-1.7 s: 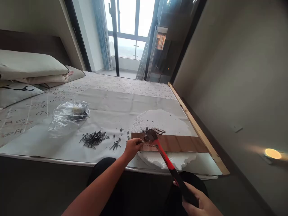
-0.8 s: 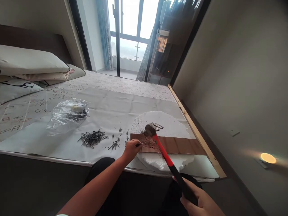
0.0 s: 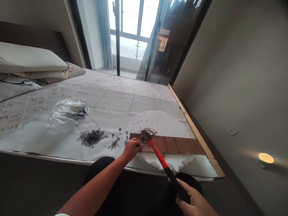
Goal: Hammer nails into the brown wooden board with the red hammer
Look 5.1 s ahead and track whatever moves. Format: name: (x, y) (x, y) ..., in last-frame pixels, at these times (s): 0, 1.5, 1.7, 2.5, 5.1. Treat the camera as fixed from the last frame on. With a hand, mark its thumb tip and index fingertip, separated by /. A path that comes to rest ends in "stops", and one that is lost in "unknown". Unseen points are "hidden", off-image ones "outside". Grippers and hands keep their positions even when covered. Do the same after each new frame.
red and black claw hammer: (164, 164) (170, 166) (171, 166) (173, 164) hidden
small metal nail: hidden hidden hidden (145, 141) (120, 131)
right hand: (175, 200)/(164, 179) (184, 198)/(171, 182) unknown

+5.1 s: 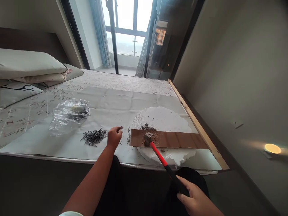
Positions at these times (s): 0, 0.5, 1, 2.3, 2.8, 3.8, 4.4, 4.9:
red and black claw hammer: hidden hidden (177, 160) (174, 159) (174, 157) (170, 156) (170, 157) (170, 158)
small metal nail: hidden hidden (128, 128) (149, 138) (148, 138) (149, 137) (149, 138) (148, 140)

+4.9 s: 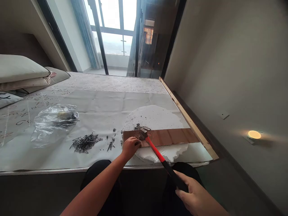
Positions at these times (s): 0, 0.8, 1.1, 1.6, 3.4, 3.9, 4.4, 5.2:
red and black claw hammer: (161, 158) (164, 159) hidden hidden (161, 160) (167, 155) (165, 158) (161, 160)
small metal nail: (140, 142) (110, 141) hidden hidden hidden hidden hidden hidden
small metal nail: hidden hidden hidden (112, 134) (141, 142) (143, 140) (142, 141) (139, 138)
left hand: (140, 144)/(141, 145) (111, 139)/(112, 140) unknown

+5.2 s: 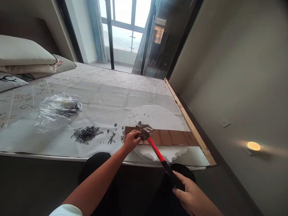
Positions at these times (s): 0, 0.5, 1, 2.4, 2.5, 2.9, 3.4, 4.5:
red and black claw hammer: (161, 158) (167, 157) (174, 156) (173, 159) (173, 158) (174, 158) (173, 158) (174, 154)
small metal nail: (140, 135) (115, 125) hidden hidden hidden hidden hidden hidden
left hand: (139, 138)/(143, 136) (116, 128)/(117, 127) (117, 137)/(115, 137) (147, 137)/(149, 136) (147, 138)/(148, 137) (148, 138)/(149, 140) (148, 138)/(148, 138) (148, 140)/(147, 142)
right hand: (174, 191)/(166, 172) (175, 185)/(170, 172) (184, 187)/(179, 170) (185, 190)/(179, 172) (185, 190)/(179, 172) (186, 190)/(179, 171) (185, 190)/(179, 172) (182, 189)/(176, 170)

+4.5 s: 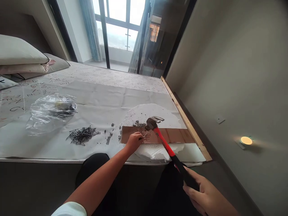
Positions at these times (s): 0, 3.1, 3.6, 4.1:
small metal nail: (144, 137) (115, 123) hidden hidden
left hand: (146, 139)/(145, 141) (114, 127)/(116, 126) (108, 140)/(107, 140) (112, 138)/(110, 138)
right hand: (180, 187)/(174, 168) (176, 184)/(172, 166) (181, 179)/(179, 166) (184, 181)/(181, 166)

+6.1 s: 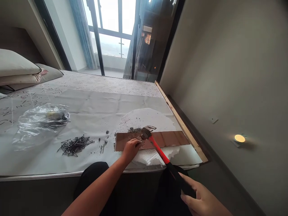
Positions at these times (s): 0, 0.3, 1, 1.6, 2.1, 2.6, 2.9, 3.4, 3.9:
red and black claw hammer: hidden (165, 161) (159, 165) (159, 166) (163, 163) (172, 163) (177, 163) (175, 164) (173, 164)
small metal nail: (141, 142) (141, 143) (138, 140) (93, 146) hidden hidden hidden hidden hidden
small metal nail: hidden hidden hidden hidden hidden (103, 146) (127, 136) (143, 142) (143, 142)
left hand: (141, 144)/(142, 145) (140, 145)/(142, 146) (136, 144)/(140, 140) (93, 150)/(95, 149) (98, 151)/(97, 153) (101, 147)/(100, 148) (127, 137)/(127, 137) (142, 143)/(143, 144) (143, 144)/(144, 145)

